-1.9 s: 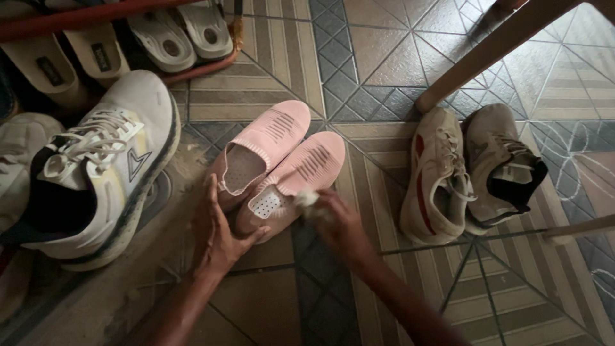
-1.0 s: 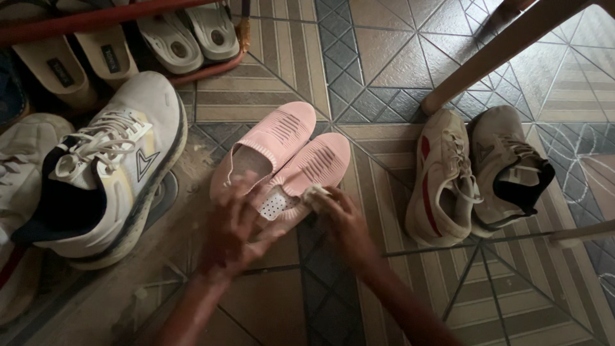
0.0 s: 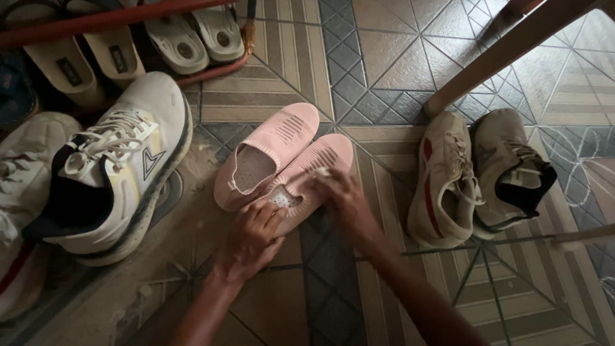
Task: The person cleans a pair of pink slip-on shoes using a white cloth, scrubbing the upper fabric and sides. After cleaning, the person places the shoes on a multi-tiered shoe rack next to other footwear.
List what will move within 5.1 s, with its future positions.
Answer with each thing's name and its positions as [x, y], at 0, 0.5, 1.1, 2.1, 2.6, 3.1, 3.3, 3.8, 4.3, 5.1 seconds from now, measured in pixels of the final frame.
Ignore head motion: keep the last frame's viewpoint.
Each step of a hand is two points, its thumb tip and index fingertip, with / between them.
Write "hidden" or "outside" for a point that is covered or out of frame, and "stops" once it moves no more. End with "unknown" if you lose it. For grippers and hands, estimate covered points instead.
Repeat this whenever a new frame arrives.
white cloth: [323, 175] [333, 154] [325, 173] [332, 196] [335, 188] [342, 186] [356, 177] [345, 177] [358, 147] [366, 158]
right hand: [323, 195]/[313, 177] [328, 176]/[321, 154] [329, 189]/[315, 175] [343, 211]/[328, 194] [338, 203]/[329, 184] [347, 202]/[335, 188] [354, 192]/[345, 172] [352, 192]/[343, 168] [352, 161]/[343, 156] [364, 175]/[355, 157]

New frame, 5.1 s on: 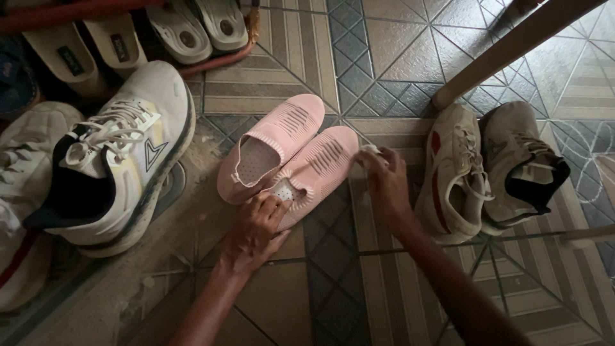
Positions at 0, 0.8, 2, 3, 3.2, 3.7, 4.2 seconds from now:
white cloth: [369, 155] [336, 179] [337, 180] [336, 186] [345, 182] [332, 189] [327, 191]
right hand: [367, 171]/[358, 153] [344, 194]/[329, 176] [333, 197]/[332, 174] [340, 204]/[327, 187] [346, 198]/[336, 182] [332, 214]/[324, 189] [337, 213]/[320, 193]

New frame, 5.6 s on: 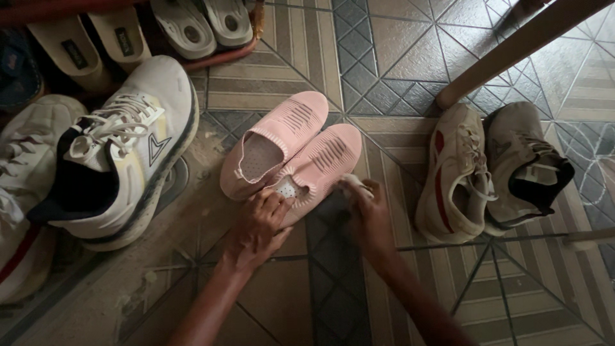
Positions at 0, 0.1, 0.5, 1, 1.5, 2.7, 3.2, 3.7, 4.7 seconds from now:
white cloth: [352, 185] [338, 189] [337, 195] [343, 197] [349, 179] [323, 134] [294, 134] [331, 94] [382, 144]
left hand: [288, 233]/[289, 199] [288, 232]/[288, 199] [289, 233]/[290, 200] [288, 234]/[290, 200] [289, 233]/[289, 200] [285, 224]/[257, 165] [279, 221]/[257, 170] stops
right hand: [351, 203]/[342, 181] [345, 210]/[333, 190] [340, 210]/[330, 196] [352, 219]/[337, 195] [362, 183]/[342, 174] [332, 151]/[314, 134] [304, 136]/[300, 136] [325, 110]/[316, 102] [380, 161]/[372, 137]

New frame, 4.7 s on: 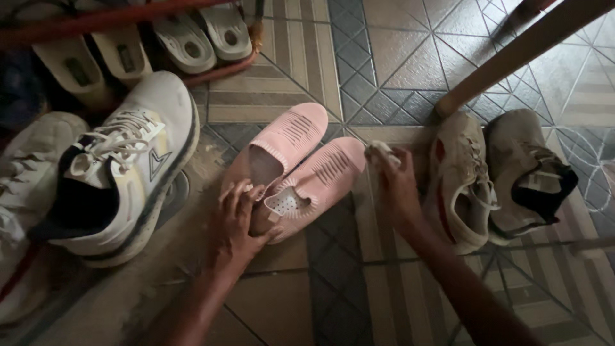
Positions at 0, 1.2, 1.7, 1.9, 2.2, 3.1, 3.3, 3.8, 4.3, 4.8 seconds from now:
white cloth: [380, 153] [374, 138] [371, 139] [374, 137] [337, 113] [335, 101] [339, 107] [339, 105] [291, 105] [299, 117]
right hand: [379, 169]/[370, 146] [377, 147]/[361, 138] [374, 155]/[362, 139] [375, 138]/[362, 129] [336, 126]/[326, 109] [344, 122]/[326, 104] [345, 124]/[329, 109] [336, 133]/[327, 109] [292, 127]/[284, 113] [312, 133]/[291, 125]

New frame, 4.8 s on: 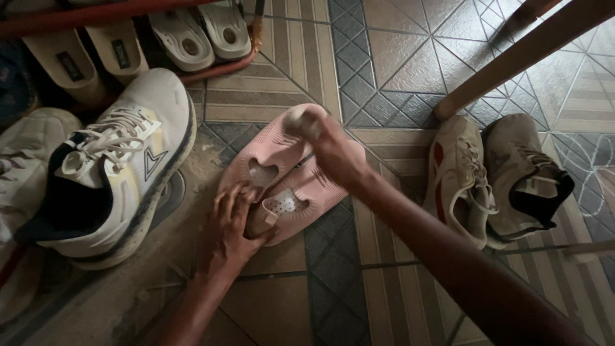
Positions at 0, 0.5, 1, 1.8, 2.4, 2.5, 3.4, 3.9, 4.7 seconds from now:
white cloth: [298, 119] [315, 161] [366, 166] [329, 201] [372, 177] [344, 182] [362, 148] [326, 153] [362, 186]
right hand: [311, 136]/[290, 127] [321, 179]/[306, 164] [362, 182]/[355, 164] [336, 231]/[331, 203] [375, 187]/[379, 178] [352, 197]/[345, 183] [364, 168]/[351, 144] [333, 164]/[316, 155] [367, 195]/[374, 186]

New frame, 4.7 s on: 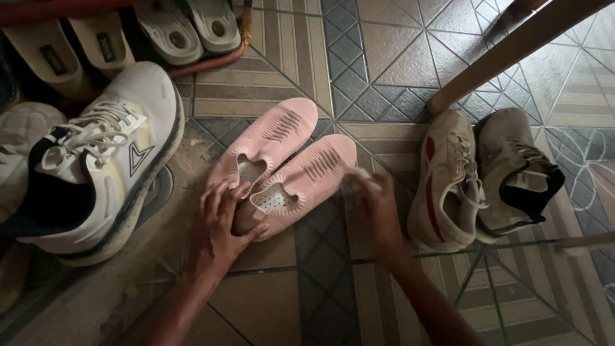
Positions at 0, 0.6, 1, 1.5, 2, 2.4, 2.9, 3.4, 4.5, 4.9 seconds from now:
white cloth: [357, 179] [338, 195] [341, 194] [291, 216] [324, 202] [321, 210] [299, 222] [315, 211] [254, 246] [234, 255]
left hand: [263, 229]/[244, 183] [264, 226]/[246, 182] [264, 228]/[244, 183] [267, 223]/[245, 183] [265, 228]/[245, 185] [263, 228]/[247, 185] [263, 230]/[246, 186] [265, 231]/[245, 187] [248, 223]/[263, 185] [234, 172]/[237, 164]
right hand: [363, 187]/[369, 178] [338, 219]/[327, 198] [346, 228]/[332, 199] [306, 237]/[287, 217] [324, 219]/[311, 199] [319, 235]/[310, 213] [303, 246]/[292, 221] [319, 238]/[308, 205] [257, 283]/[236, 252] [242, 287]/[231, 271]

